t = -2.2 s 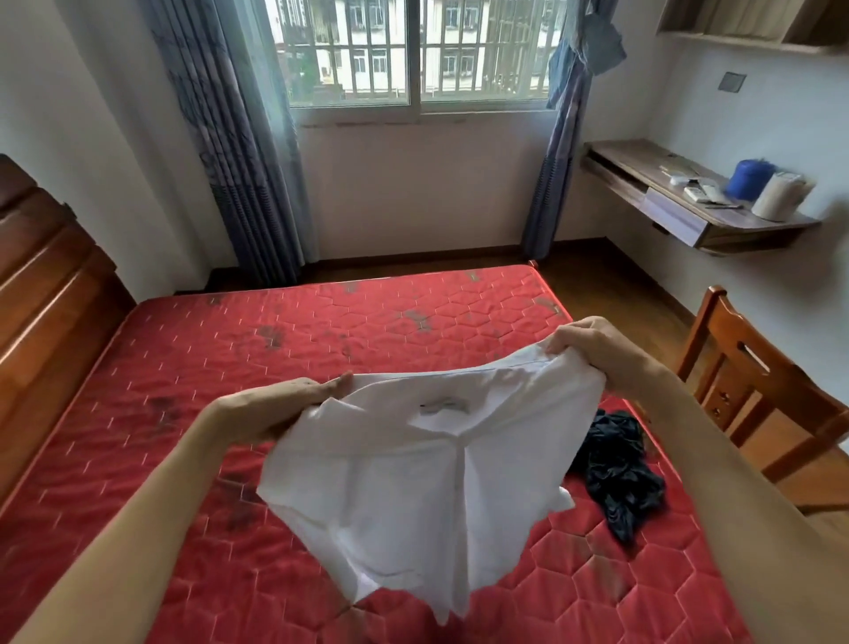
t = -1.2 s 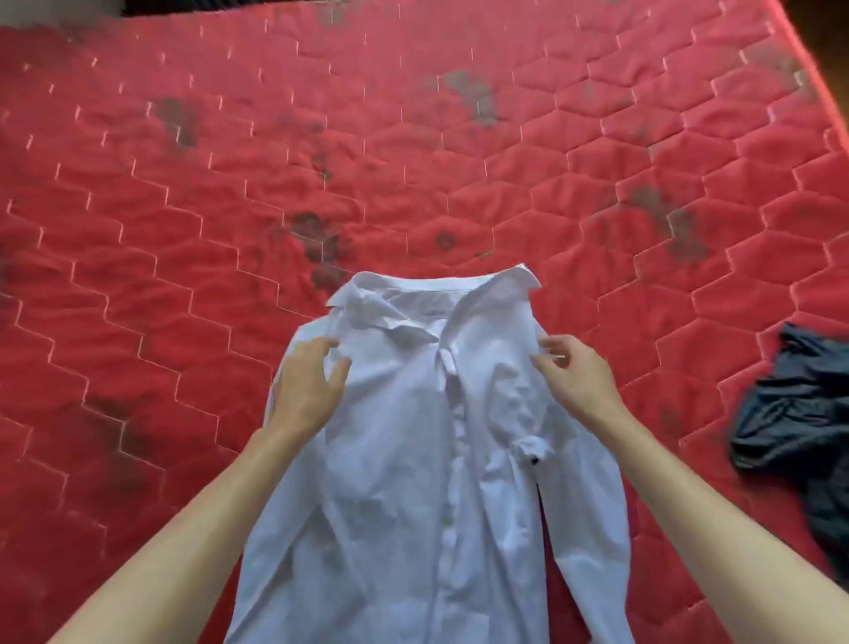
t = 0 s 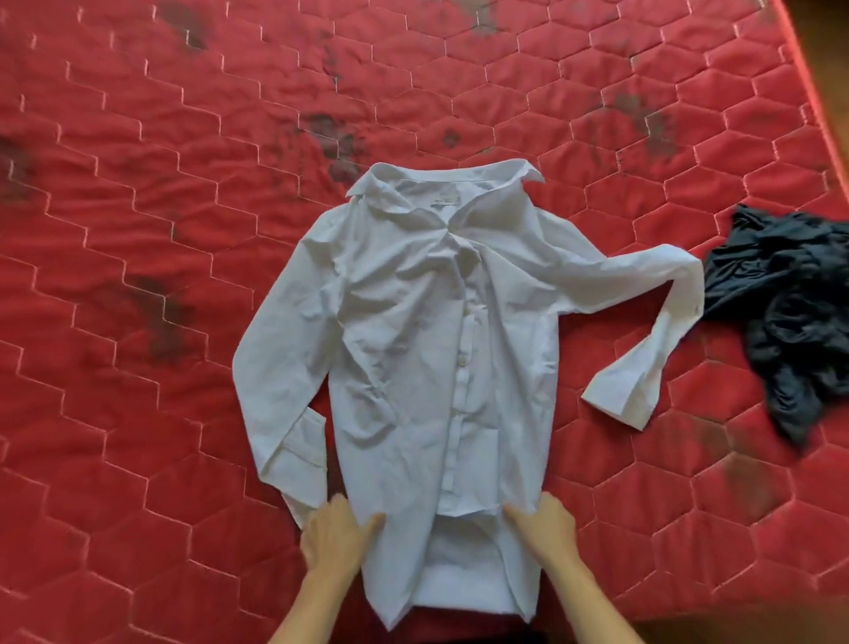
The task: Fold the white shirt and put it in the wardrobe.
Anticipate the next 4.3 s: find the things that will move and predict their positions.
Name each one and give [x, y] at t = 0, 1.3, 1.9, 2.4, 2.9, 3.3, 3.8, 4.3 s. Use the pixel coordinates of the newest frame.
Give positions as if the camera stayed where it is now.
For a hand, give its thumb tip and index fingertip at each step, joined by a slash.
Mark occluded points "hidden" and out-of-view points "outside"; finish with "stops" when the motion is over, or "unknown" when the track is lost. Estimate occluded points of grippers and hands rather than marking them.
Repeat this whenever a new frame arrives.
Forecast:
white button-up shirt: [444, 378] [451, 389] [463, 390] [465, 397] [458, 417] [453, 409] [258, 342] [216, 345]
left hand: [380, 510]/[349, 514] [309, 563]/[314, 522] [302, 590]/[301, 577] [277, 579]/[273, 592] [305, 481]/[276, 497] [190, 465]/[163, 453] outside [14, 470]/outside
right hand: [503, 506]/[524, 507] [590, 557]/[605, 521] [659, 572]/[660, 539] [672, 626]/[657, 610] [523, 503]/[513, 480] [316, 451]/[309, 439] [52, 419]/[46, 408] [13, 477]/[34, 458]

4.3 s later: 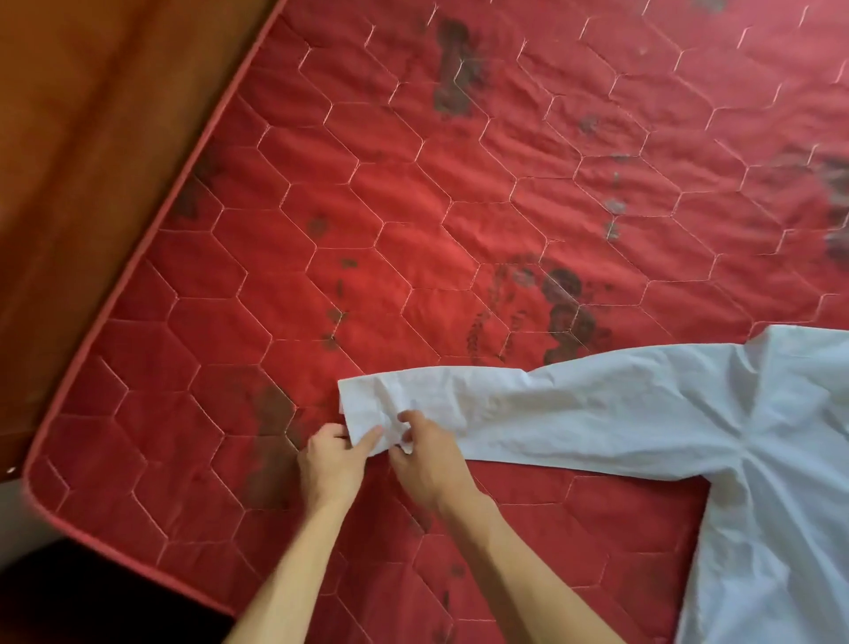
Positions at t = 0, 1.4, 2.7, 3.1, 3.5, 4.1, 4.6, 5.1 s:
white button-up shirt: [769, 465] [801, 583] [788, 614] outside outside outside outside [807, 600]
left hand: [380, 424]/[359, 444] [737, 560]/[699, 526] outside outside outside outside outside [766, 513]/[754, 499]
right hand: [396, 443]/[398, 419] outside outside outside outside outside outside outside

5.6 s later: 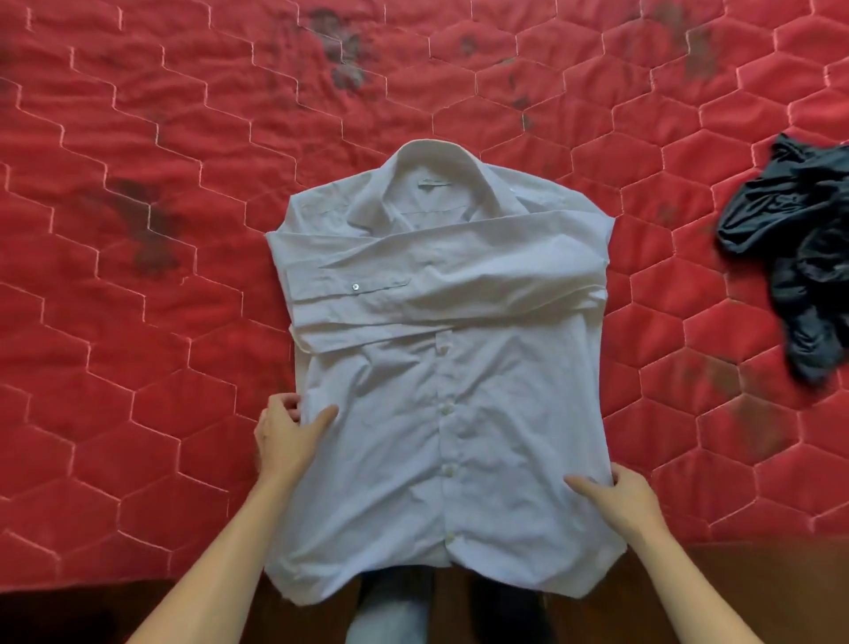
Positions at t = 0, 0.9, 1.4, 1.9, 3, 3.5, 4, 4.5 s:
white button-up shirt: [444, 372] [459, 418] [443, 289] [442, 288] [361, 303] [369, 358] [393, 394] hidden
left hand: [335, 407]/[300, 403] [275, 500]/[267, 473] [262, 215]/[262, 220] [309, 272]/[270, 282] [249, 285]/[306, 293] [340, 415]/[326, 405] [343, 450]/[340, 398] unknown
right hand: [566, 480]/[583, 480] [689, 485]/[680, 456] [607, 182]/[605, 192] [561, 277]/[567, 294] [305, 346]/[319, 328] [422, 411]/[427, 420] [476, 430]/[466, 374] unknown

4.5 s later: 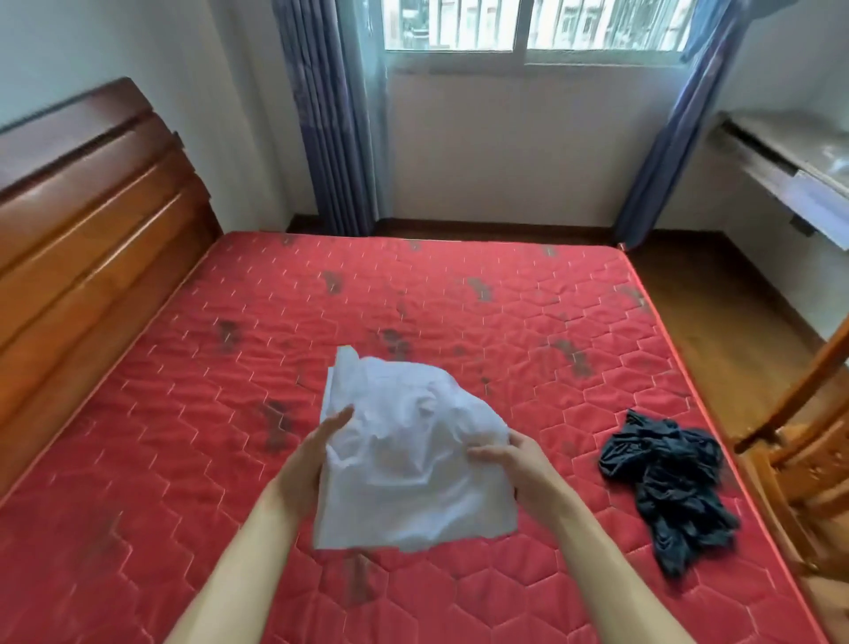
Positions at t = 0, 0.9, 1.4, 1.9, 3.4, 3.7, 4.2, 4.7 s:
white button-up shirt: [414, 454] [365, 239] [459, 178] [490, 153] hidden hidden hidden hidden
left hand: [363, 413]/[386, 425] [306, 205]/[311, 213] [408, 132]/[371, 71] [448, 225]/[420, 211] unknown
right hand: [467, 465]/[464, 445] [457, 249]/[458, 217] [424, 70]/[445, 34] outside unknown

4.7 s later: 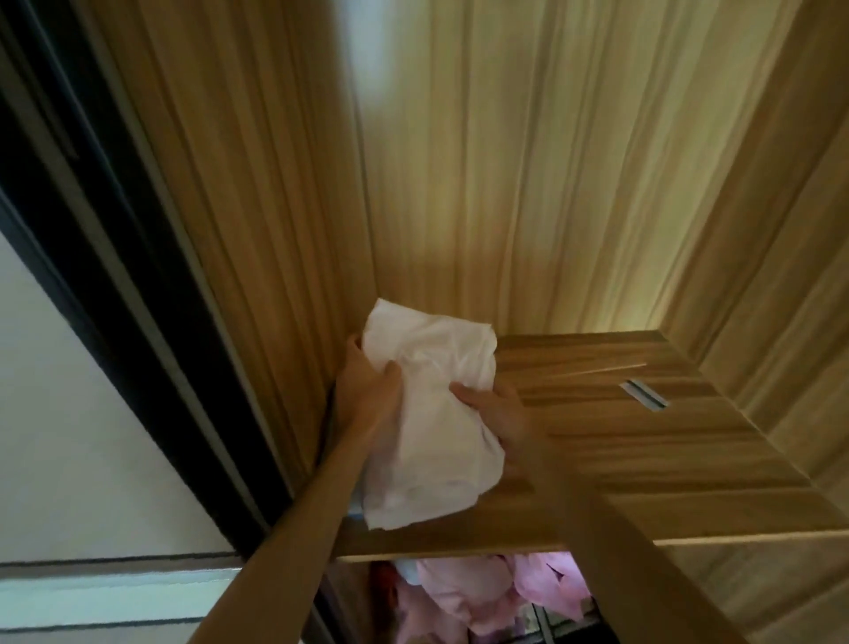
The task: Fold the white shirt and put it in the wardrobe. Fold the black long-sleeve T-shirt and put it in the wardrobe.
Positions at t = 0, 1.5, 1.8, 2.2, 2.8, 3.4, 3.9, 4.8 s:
white button-up shirt: [427, 412] [397, 454] [397, 454] hidden hidden hidden hidden hidden
left hand: [399, 353]/[358, 334] outside outside unknown
right hand: [450, 387]/[459, 383] [333, 640]/outside outside unknown

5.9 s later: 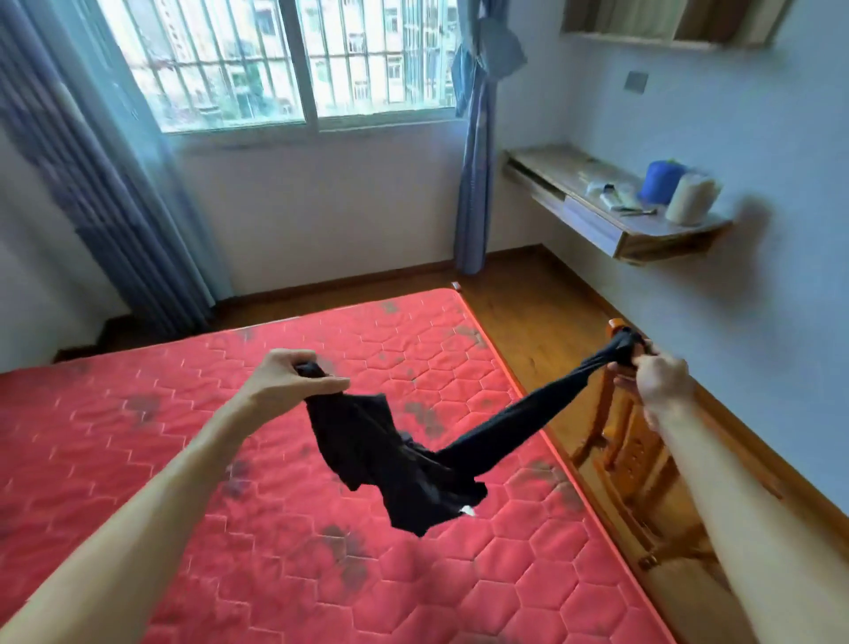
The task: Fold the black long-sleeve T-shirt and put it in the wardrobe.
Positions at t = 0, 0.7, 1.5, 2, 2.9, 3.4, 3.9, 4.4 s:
black long-sleeve T-shirt: [411, 465] [228, 588] [291, 523] [298, 465] outside outside outside [267, 602]
left hand: [349, 387]/[307, 392] [294, 217]/[256, 244] [205, 318]/[199, 327] [186, 357]/[215, 349] outside outside [65, 634]/outside [226, 518]/[207, 516]
right hand: [636, 350]/[623, 341] [416, 378]/[387, 303] [258, 240]/[267, 233] [395, 253]/[334, 235] unknown

